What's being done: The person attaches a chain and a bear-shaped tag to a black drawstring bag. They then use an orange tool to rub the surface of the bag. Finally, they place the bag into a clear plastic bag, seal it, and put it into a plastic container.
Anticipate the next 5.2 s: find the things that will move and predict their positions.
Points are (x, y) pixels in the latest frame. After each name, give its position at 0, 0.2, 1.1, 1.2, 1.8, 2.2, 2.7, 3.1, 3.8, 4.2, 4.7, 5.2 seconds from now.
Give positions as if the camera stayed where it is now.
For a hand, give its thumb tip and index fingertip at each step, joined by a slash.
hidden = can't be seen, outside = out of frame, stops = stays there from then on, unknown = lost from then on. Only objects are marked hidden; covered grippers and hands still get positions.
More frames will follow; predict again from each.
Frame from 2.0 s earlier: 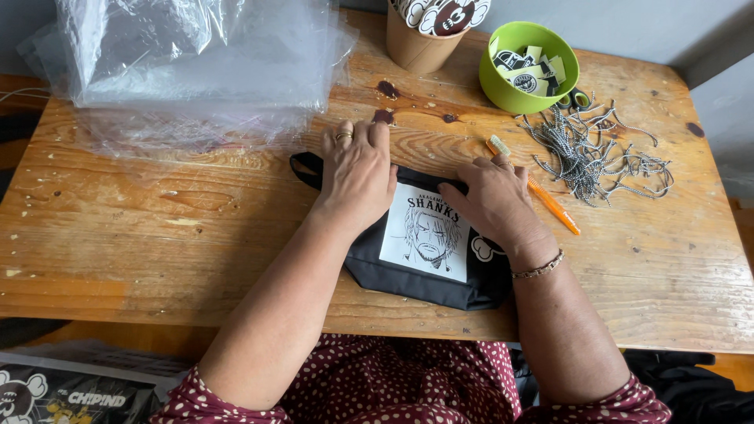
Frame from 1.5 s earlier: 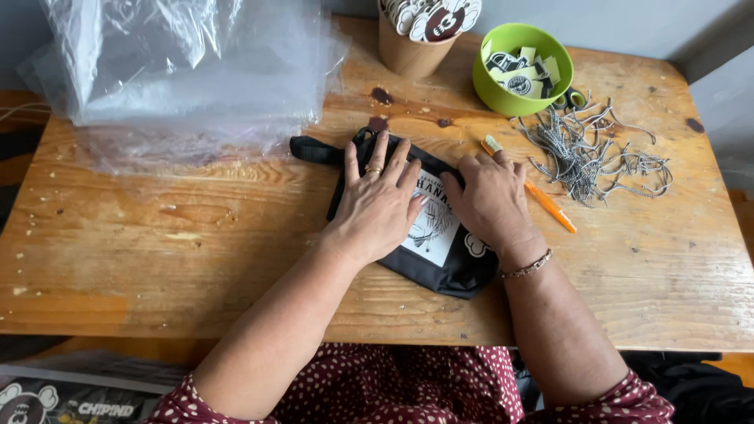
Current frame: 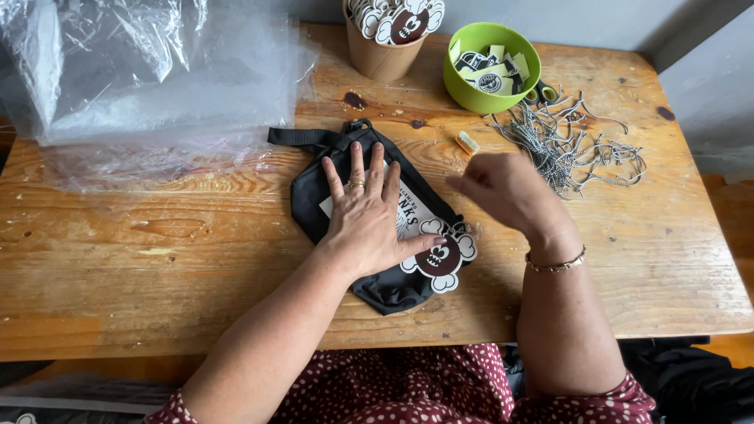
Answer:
black pouch with white printed patch: (379, 220) (379, 208) (384, 207) (384, 208) (383, 204) (384, 206) (386, 206) (388, 207) stops
orange toothbrush: (474, 150) (496, 167) (450, 153) (454, 152) (456, 175) (462, 157) (448, 150) (449, 157) (381, 142) (434, 157) (443, 169) (442, 212)
bear-shaped tag on a chain: (439, 256) (430, 256) (422, 260) (421, 260) (414, 263) (414, 264) (415, 263) (417, 264) (424, 268) stops
left hand: (445, 242)/(393, 168) (441, 247)/(408, 167) (436, 244)/(375, 156) (436, 244)/(375, 155) (433, 247)/(382, 154) (431, 249)/(384, 156) (431, 254)/(377, 145) (434, 251)/(402, 162) (439, 258)/(409, 179) (443, 255)/(413, 174) (446, 253)/(400, 162) (380, 184)/(379, 139)
right hand: (450, 181)/(465, 191) (493, 187)/(508, 178) (471, 167)/(474, 169) (477, 159)/(486, 188) (489, 176)/(475, 181) (481, 158)/(484, 160) (461, 153)/(466, 154) (463, 159)/(471, 159) (395, 148)/(397, 150) (448, 164)/(454, 156) (453, 175)/(459, 169) (461, 210)/(474, 209)

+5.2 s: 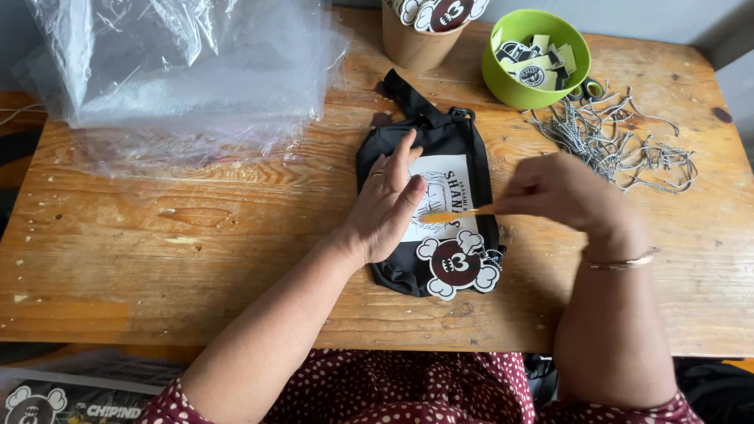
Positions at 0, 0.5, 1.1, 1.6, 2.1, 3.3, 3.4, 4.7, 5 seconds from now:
black pouch with white printed patch: (425, 206) (427, 208) (427, 203) (428, 203) (426, 204) (442, 214) (442, 214) (444, 209) (447, 209)
orange toothbrush: (475, 212) (465, 232) (463, 181) (509, 150) (495, 179) (529, 153) (474, 147) (468, 183) (452, 208)
left hand: (417, 181)/(414, 133) (431, 193)/(415, 132) (433, 189)/(413, 134) (448, 203)/(420, 141) (446, 206)/(430, 157) (457, 220)/(393, 146) (457, 221)/(404, 144) (418, 167)/(404, 154) (412, 164)/(399, 143)
right hand: (494, 211)/(508, 210) (477, 232)/(506, 229) (473, 185)/(493, 175) (525, 155)/(542, 161) (515, 179)/(520, 182) (540, 159)/(559, 168) (496, 156)/(507, 155) (481, 187)/(484, 175) (462, 208)/(465, 198)

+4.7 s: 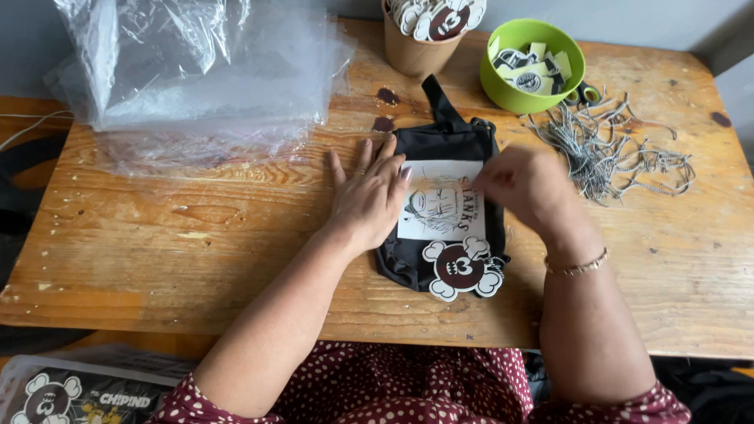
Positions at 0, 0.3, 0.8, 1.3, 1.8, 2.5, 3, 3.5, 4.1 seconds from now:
black pouch with white printed patch: (439, 208) (442, 207) (440, 209) (440, 208) (439, 210) (426, 209) stops
orange toothbrush: (463, 184) (447, 207) (469, 166) (445, 155) (466, 161) (495, 203) (505, 173) (546, 146) (461, 189)
left hand: (413, 167)/(402, 156) (407, 164)/(396, 145) (447, 204)/(399, 145) (442, 217)/(396, 152) (434, 222)/(398, 156) (434, 201)/(413, 162) (430, 220)/(408, 161) (431, 219)/(405, 151) (434, 219)/(398, 139)
right hand: (475, 187)/(479, 176) (457, 207)/(459, 198) (484, 169)/(490, 165) (452, 162)/(464, 158) (481, 166)/(489, 158) (519, 201)/(519, 192) (520, 176)/(524, 169) (556, 153)/(570, 160) (480, 190)/(486, 187)

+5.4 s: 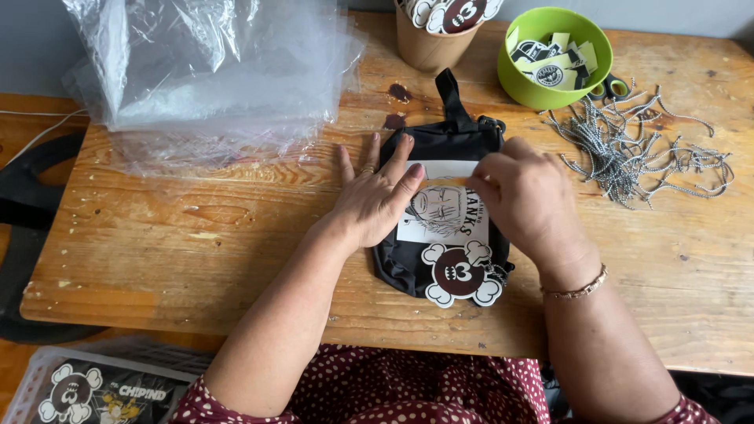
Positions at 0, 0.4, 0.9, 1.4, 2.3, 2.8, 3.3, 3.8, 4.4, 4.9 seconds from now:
black pouch with white printed patch: (439, 210) (439, 211) (449, 207) (450, 211) (455, 209) (456, 211) (455, 226) (456, 226) (421, 228) (417, 230)
orange toothbrush: (459, 183) (456, 178) (492, 147) (489, 148) (514, 128) (463, 157) (532, 148) (498, 167) (515, 177) (520, 157)
bear-shaped tag on a chain: (458, 272) (458, 272) (458, 272) (458, 272) (461, 279) (474, 277) (447, 283) stops
left hand: (424, 168)/(408, 141) (421, 156)/(408, 138) (457, 227)/(432, 139) (441, 219)/(460, 197) (482, 254)/(464, 200) (501, 268)/(463, 200) (483, 224)/(453, 219) (464, 221)/(451, 174) (461, 227)/(428, 152) (460, 243)/(430, 161)
right hand: (469, 186)/(478, 175) (463, 180)/(471, 170) (513, 164)/(517, 151) (513, 160)/(514, 147) (534, 142)/(529, 136) (490, 169)/(489, 161) (543, 155)/(547, 148) (521, 177)/(523, 168) (538, 181)/(539, 173) (542, 164)/(547, 151)

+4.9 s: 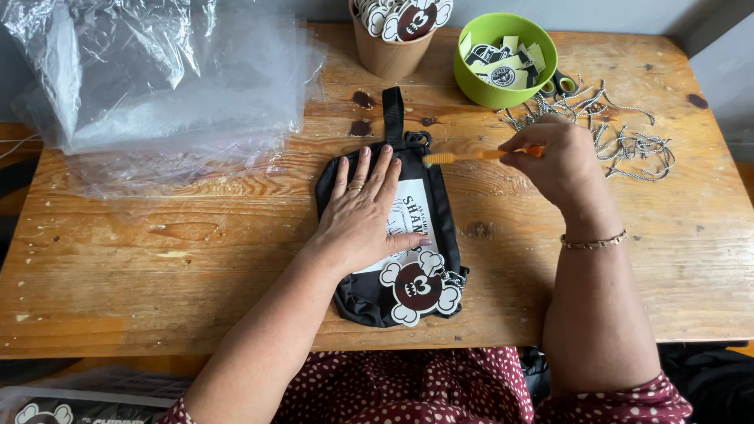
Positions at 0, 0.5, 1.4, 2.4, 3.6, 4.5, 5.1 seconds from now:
black pouch with white printed patch: (388, 233) (390, 230) (393, 231) (394, 217) (394, 211) (395, 209) (421, 201)
orange toothbrush: (481, 155) (453, 196) (523, 143) (474, 176) (483, 155) (469, 152) (478, 141)
left hand: (430, 242)/(396, 165) (437, 238)/(401, 159) (433, 246)/(405, 152) (430, 227)/(410, 148) (432, 234)/(403, 143) (403, 162)/(401, 140) (395, 185)/(364, 176)
right hand: (501, 161)/(505, 148) (476, 195)/(471, 184) (525, 153)/(530, 136) (496, 182)/(492, 168) (503, 163)/(504, 148) (489, 163)/(492, 150) (497, 154)/(498, 141)

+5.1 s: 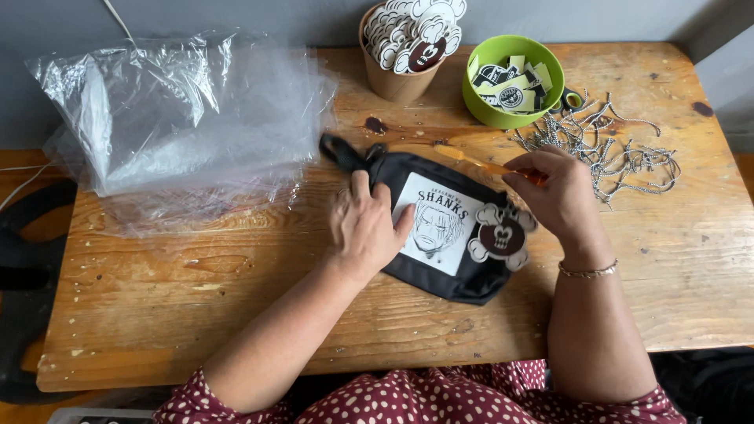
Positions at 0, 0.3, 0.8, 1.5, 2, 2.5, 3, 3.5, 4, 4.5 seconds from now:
black pouch with white printed patch: (436, 226) (432, 235) (424, 235) (414, 233) (419, 233) (419, 232) (421, 231) (427, 232) (426, 232) (436, 232)
orange toothbrush: (489, 166) (481, 198) (559, 162) (534, 173) (510, 209) (466, 256) (542, 207) (520, 201) (529, 204) (529, 204)
bear-shaped tag on a chain: (502, 236) (502, 236) (502, 236) (521, 195) (493, 207) (487, 220) stops
left hand: (410, 212)/(381, 204) (424, 229)/(417, 184) (417, 230)/(416, 181) (437, 255)/(435, 203) (448, 247)/(435, 203) (432, 236)/(435, 192) (445, 246)/(456, 211) (454, 259)/(420, 203) (439, 242)/(396, 188) (457, 200)/(448, 174)
right hand: (508, 178)/(509, 167) (501, 205)/(498, 193) (576, 182)/(577, 180) (508, 212)/(540, 186) (515, 223)/(525, 215) (478, 266)/(479, 259) (533, 227)/(545, 215) (531, 221)/(531, 205) (499, 252)/(505, 244) (558, 187)/(557, 175)

